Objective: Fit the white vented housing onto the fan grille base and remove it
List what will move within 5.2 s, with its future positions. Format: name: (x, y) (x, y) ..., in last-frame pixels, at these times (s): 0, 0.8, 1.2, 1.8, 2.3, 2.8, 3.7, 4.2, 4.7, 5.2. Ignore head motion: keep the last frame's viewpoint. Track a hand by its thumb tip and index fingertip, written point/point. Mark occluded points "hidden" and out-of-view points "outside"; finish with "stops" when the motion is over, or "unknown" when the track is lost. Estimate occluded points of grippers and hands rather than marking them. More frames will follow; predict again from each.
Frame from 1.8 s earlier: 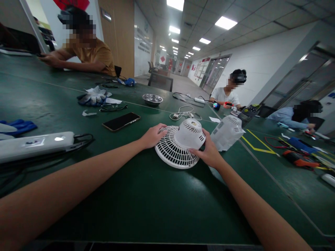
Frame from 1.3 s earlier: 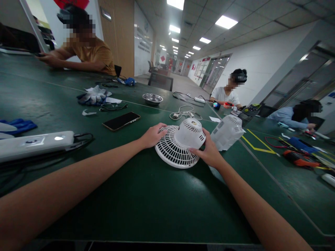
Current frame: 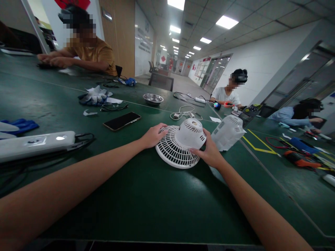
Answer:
round white fan grille: (177, 147) (178, 147) (178, 147) (177, 146) (178, 147) (178, 147) (180, 145) (188, 135) (190, 136) (187, 135)
left hand: (168, 130)/(168, 127) (168, 130)/(168, 127) (168, 130)/(168, 126) (168, 130)/(169, 127) (171, 142)/(172, 125) (173, 141)/(172, 126) (161, 120)/(168, 121) (173, 136)/(172, 135) (173, 137)/(170, 139) (172, 136)/(168, 139)
right hand: (190, 149)/(200, 127) (190, 149)/(200, 127) (190, 149)/(200, 127) (190, 149)/(199, 128) (190, 149)/(200, 127) (190, 149)/(200, 127) (194, 142)/(203, 128) (204, 137)/(192, 137) (207, 135)/(214, 125) (206, 139)/(212, 132)

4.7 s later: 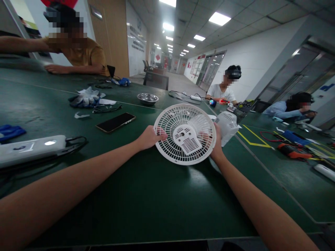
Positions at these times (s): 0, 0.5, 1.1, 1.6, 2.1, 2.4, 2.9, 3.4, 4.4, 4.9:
white vented motor housing: hidden hidden (209, 138) (209, 138) hidden hidden hidden hidden hidden (215, 119)
round white fan grille: (185, 135) (182, 133) (178, 132) stops
tall white plastic housing: (227, 128) (227, 128) (225, 125) (232, 117) (218, 121) (219, 122) (230, 125) (231, 126) (233, 126) (235, 126)
right hand: (201, 132)/(208, 122) (201, 136)/(207, 129) (216, 133)/(229, 129) (223, 124)/(238, 122) (209, 128)/(224, 122) (210, 128)/(224, 122) (227, 127)/(245, 124) (227, 129)/(244, 126) (234, 126)/(251, 121) (213, 131)/(228, 119)

